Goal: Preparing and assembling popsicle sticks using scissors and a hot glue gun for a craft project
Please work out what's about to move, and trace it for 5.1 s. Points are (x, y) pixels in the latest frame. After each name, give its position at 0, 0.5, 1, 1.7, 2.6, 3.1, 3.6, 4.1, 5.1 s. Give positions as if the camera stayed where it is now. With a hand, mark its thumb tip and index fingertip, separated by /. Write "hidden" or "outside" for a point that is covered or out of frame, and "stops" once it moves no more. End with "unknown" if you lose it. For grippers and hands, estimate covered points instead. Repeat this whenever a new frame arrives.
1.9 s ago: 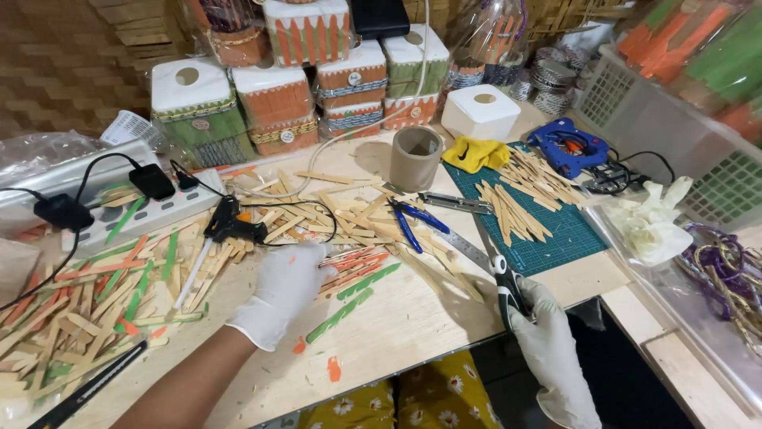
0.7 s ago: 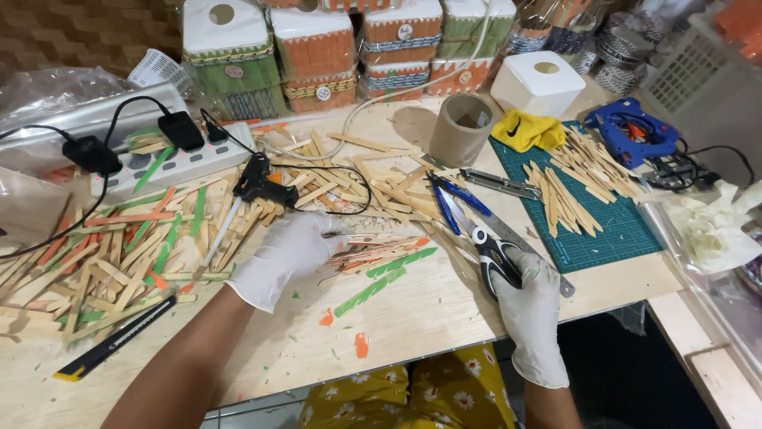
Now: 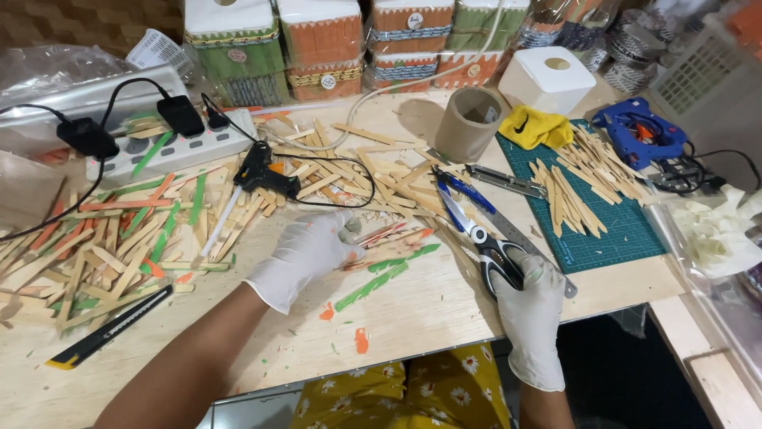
left hand: (362, 254)/(357, 225) (385, 284)/(372, 241) (381, 267)/(373, 239) (362, 231)/(366, 226) (356, 224)/(360, 223) (353, 216)/(358, 207) (353, 252)/(347, 234) (387, 285)/(369, 210) (345, 246)/(345, 247)

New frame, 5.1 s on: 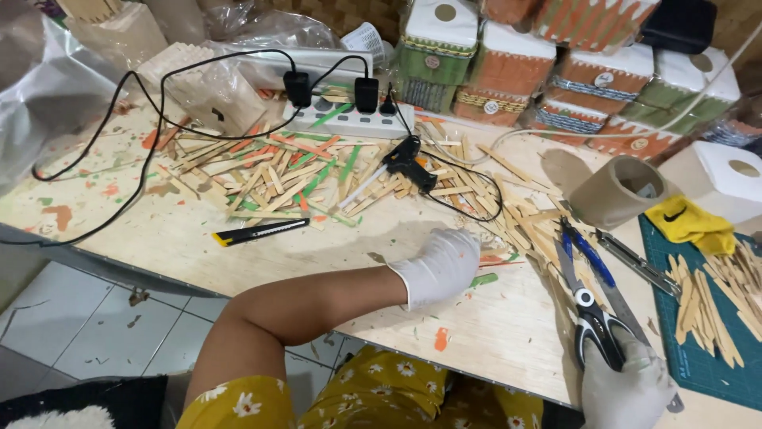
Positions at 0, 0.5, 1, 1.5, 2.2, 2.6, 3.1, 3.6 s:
bunch of orange and green painted sticks: (491, 261) (475, 267) (474, 266) (350, 229) (350, 226) (338, 235) (338, 235) (346, 220)
black and yellow utility knife: (262, 231) (262, 231) (262, 231) (262, 231) (262, 231) (261, 237) (201, 208) (199, 206)
left hand: (450, 252)/(449, 253) (468, 298)/(465, 245) (456, 277)/(439, 270) (346, 247)/(342, 214) (380, 279)/(362, 225) (263, 243)/(249, 227) (208, 211)/(188, 197) (343, 268)/(363, 238)

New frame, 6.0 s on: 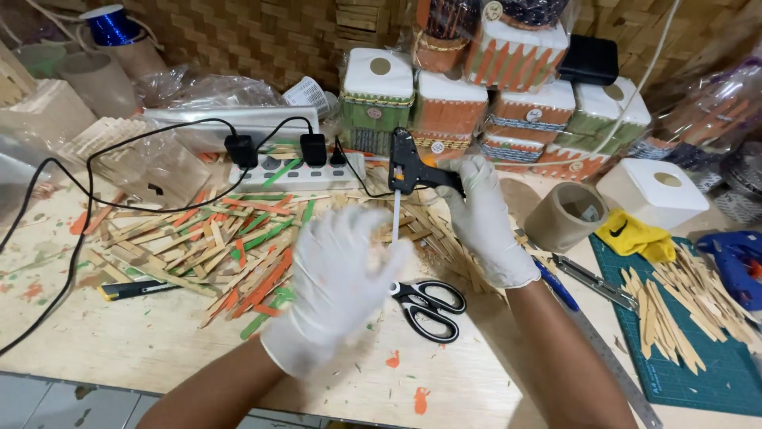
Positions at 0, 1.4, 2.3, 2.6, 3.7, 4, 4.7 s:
black hot glue gun: (413, 168) (429, 159) (385, 210) (389, 216) stops
left hand: (409, 246)/(392, 226) (433, 288)/(426, 289) (388, 358)/(388, 359) (377, 347)/(380, 343) (495, 349)/(512, 314) (497, 347)/(509, 313) (495, 352)/(503, 316)
right hand: (442, 188)/(444, 167) (458, 189)/(463, 172) (390, 233)/(420, 221) (444, 211)/(456, 202) (581, 258)/(603, 231) (565, 228)/(583, 225) (572, 236)/(583, 215)

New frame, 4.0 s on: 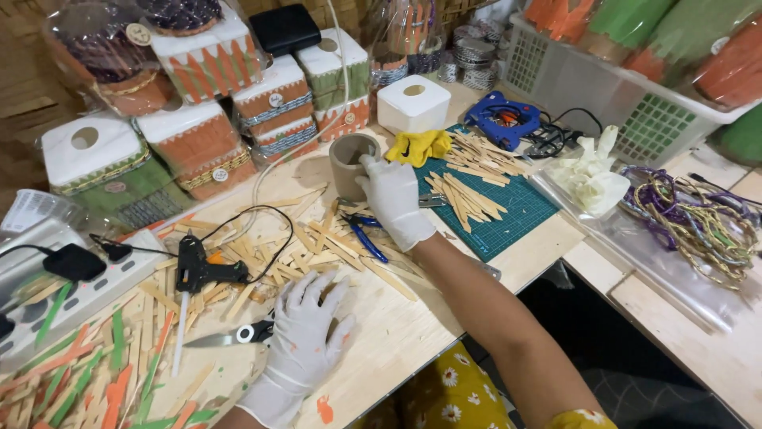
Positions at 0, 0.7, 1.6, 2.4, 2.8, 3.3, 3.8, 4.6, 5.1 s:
left hand: (351, 317)/(346, 281) (349, 324)/(343, 287) (356, 323)/(352, 281) (359, 330)/(354, 287) (361, 328)/(355, 284) (362, 337)/(358, 293) (96, 356)/(89, 352) outside/(65, 420) outside
right hand: (357, 177)/(367, 166) (365, 180)/(360, 159) (367, 184)/(363, 151) (367, 187)/(365, 155) (367, 188)/(365, 153) (375, 180)/(397, 139) (379, 175)/(390, 142) (379, 177)/(376, 155) (378, 176)/(375, 156)

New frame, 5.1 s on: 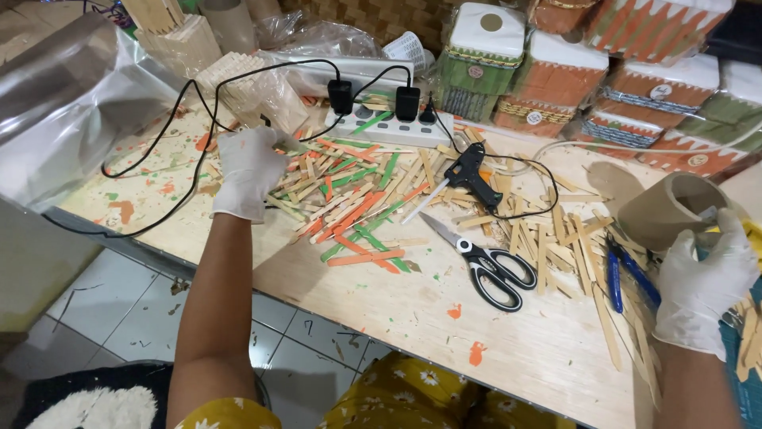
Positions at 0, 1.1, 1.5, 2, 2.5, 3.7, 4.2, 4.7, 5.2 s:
small orange and green stick piece: hidden (459, 182) (588, 282) (586, 259) (582, 258) hidden hidden hidden hidden
left hand: (274, 161)/(297, 154) (461, 190)/(474, 194) (578, 303)/(573, 298) (577, 255)/(592, 235) (576, 280)/(569, 252) (408, 194)/(383, 197) (517, 275)/(499, 247) outside/(630, 416) (620, 427)/(608, 405)
right hand: (695, 231)/(720, 212) (670, 224)/(693, 205) (607, 268)/(591, 255) (591, 253)/(593, 249) (601, 252)/(594, 239) (653, 240)/(658, 215) (631, 243)/(632, 239) (633, 244)/(671, 262) (576, 250)/(596, 241)

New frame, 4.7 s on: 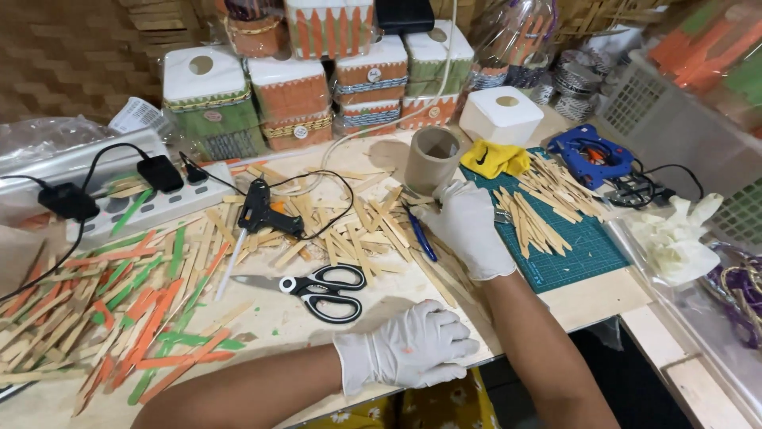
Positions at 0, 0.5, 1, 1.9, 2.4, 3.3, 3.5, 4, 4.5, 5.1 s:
blue-handled cutting pliers: (420, 232) (420, 232) (419, 228) (417, 221) (417, 222) (441, 179) (439, 179) (403, 199) (467, 170) (466, 171)
left hand: (464, 374)/(467, 350) (462, 366)/(451, 351) (461, 366)/(450, 352) (459, 364)/(453, 348) (458, 363)/(453, 349) (456, 344)/(465, 294) (453, 354)/(463, 323) (453, 357)/(470, 348) (403, 232)/(404, 227) (416, 236)/(411, 231)
right hand: (413, 206)/(443, 205) (375, 236)/(387, 219) (380, 235)/(388, 233) (428, 231)/(446, 223) (429, 229)/(447, 223) (437, 184)/(426, 182) (448, 159)/(421, 175) (403, 220)/(389, 202) (458, 177)/(443, 161) (480, 159)/(440, 157)

